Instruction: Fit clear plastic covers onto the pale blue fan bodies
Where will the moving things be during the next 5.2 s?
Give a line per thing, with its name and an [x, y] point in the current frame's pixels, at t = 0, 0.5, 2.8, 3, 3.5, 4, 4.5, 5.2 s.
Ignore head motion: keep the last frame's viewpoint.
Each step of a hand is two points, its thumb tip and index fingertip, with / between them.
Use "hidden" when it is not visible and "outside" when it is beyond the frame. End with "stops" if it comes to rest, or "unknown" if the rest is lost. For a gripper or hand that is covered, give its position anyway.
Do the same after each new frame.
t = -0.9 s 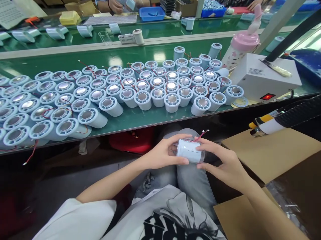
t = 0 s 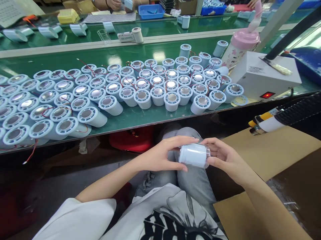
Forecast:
pale blue fan body: [193, 155] [193, 156] hidden [162, 41] stops
clear plastic cover: [201, 156] [202, 157] hidden [164, 44] stops
pale blue fan body: [143, 99] [143, 99] [143, 99] [143, 99] [136, 98] [135, 114] [173, 162] [180, 147]
clear plastic cover: hidden hidden hidden hidden hidden [244, 158] [187, 139] [194, 149]
right hand: [204, 157]/[201, 146] [206, 144]/[200, 151] unknown

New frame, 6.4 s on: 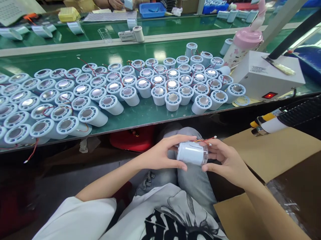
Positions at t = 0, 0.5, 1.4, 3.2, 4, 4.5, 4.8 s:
pale blue fan body: [191, 153] [190, 155] [191, 157] hidden [182, 48] stops
clear plastic cover: [199, 154] [198, 156] [199, 159] hidden [168, 37] stops
pale blue fan body: [173, 101] [173, 101] [173, 101] [173, 101] [170, 101] [175, 136] [178, 158]
clear plastic cover: hidden hidden hidden hidden hidden [258, 170] [196, 140]
right hand: [201, 165]/[199, 146] [202, 160]/[199, 145] [201, 139]/[194, 163] unknown

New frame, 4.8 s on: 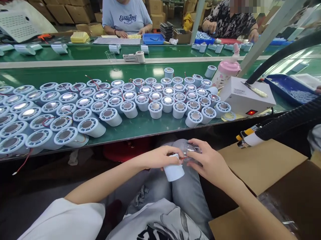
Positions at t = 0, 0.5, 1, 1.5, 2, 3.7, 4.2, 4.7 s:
pale blue fan body: [174, 169] [182, 162] [185, 160] [185, 164] [219, 150] hidden hidden hidden
clear plastic cover: [191, 153] [193, 162] [192, 162] [193, 166] [227, 159] hidden hidden hidden
left hand: [183, 163]/[184, 162] [184, 180]/[192, 153] [184, 171]/[188, 148] [184, 179]/[191, 150] [225, 151]/[224, 142] unknown
right hand: [190, 161]/[186, 157] [194, 157]/[200, 168] [192, 174]/[190, 159] [193, 179]/[192, 159] [221, 160]/[227, 153] outside [241, 184]/[241, 180] [307, 191]/[286, 191]

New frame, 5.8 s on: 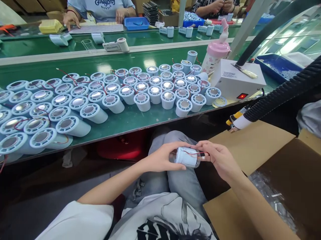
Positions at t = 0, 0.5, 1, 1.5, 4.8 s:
pale blue fan body: [187, 157] [185, 157] [188, 160] [189, 163] [137, 59]
clear plastic cover: [197, 157] [193, 159] [196, 161] [197, 165] [137, 62]
pale blue fan body: [142, 101] [142, 101] [142, 101] [142, 101] [161, 146]
left hand: [188, 170]/[193, 147] [186, 174]/[191, 143] [186, 179]/[195, 145] [186, 181]/[196, 148] [159, 123]/[166, 142]
right hand: [203, 146]/[202, 158] [196, 170]/[194, 151] [199, 169]/[196, 151] [200, 158]/[195, 155] [198, 172]/[190, 155]

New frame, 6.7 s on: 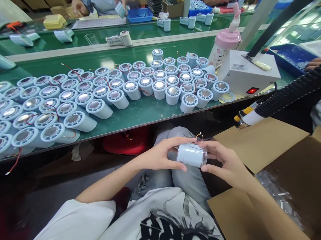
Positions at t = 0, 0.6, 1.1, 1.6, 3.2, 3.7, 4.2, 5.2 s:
pale blue fan body: [191, 155] [191, 157] [192, 158] [191, 154] hidden [139, 50] stops
clear plastic cover: [199, 156] [199, 159] [201, 160] [199, 155] hidden [140, 54] stops
pale blue fan body: [132, 90] [132, 90] [132, 90] [132, 90] hidden [127, 88] [147, 123] [189, 152]
clear plastic cover: hidden hidden hidden hidden hidden hidden [222, 160] [199, 154]
right hand: [201, 167]/[199, 148] [204, 154]/[199, 148] [205, 143]/[195, 158] [205, 160]/[197, 141] unknown

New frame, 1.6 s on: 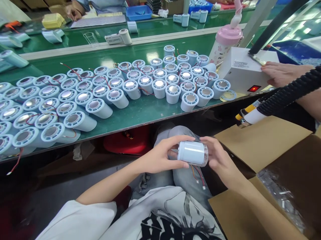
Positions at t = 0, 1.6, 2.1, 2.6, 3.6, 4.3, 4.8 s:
pale blue fan body: [192, 153] hidden [138, 47] stops
clear plastic cover: [200, 155] hidden [139, 51] stops
pale blue fan body: [132, 89] hidden [126, 86] [147, 122] [190, 152] [194, 155] [194, 156]
clear plastic cover: hidden hidden hidden [223, 159] [200, 153] [203, 156] [203, 158]

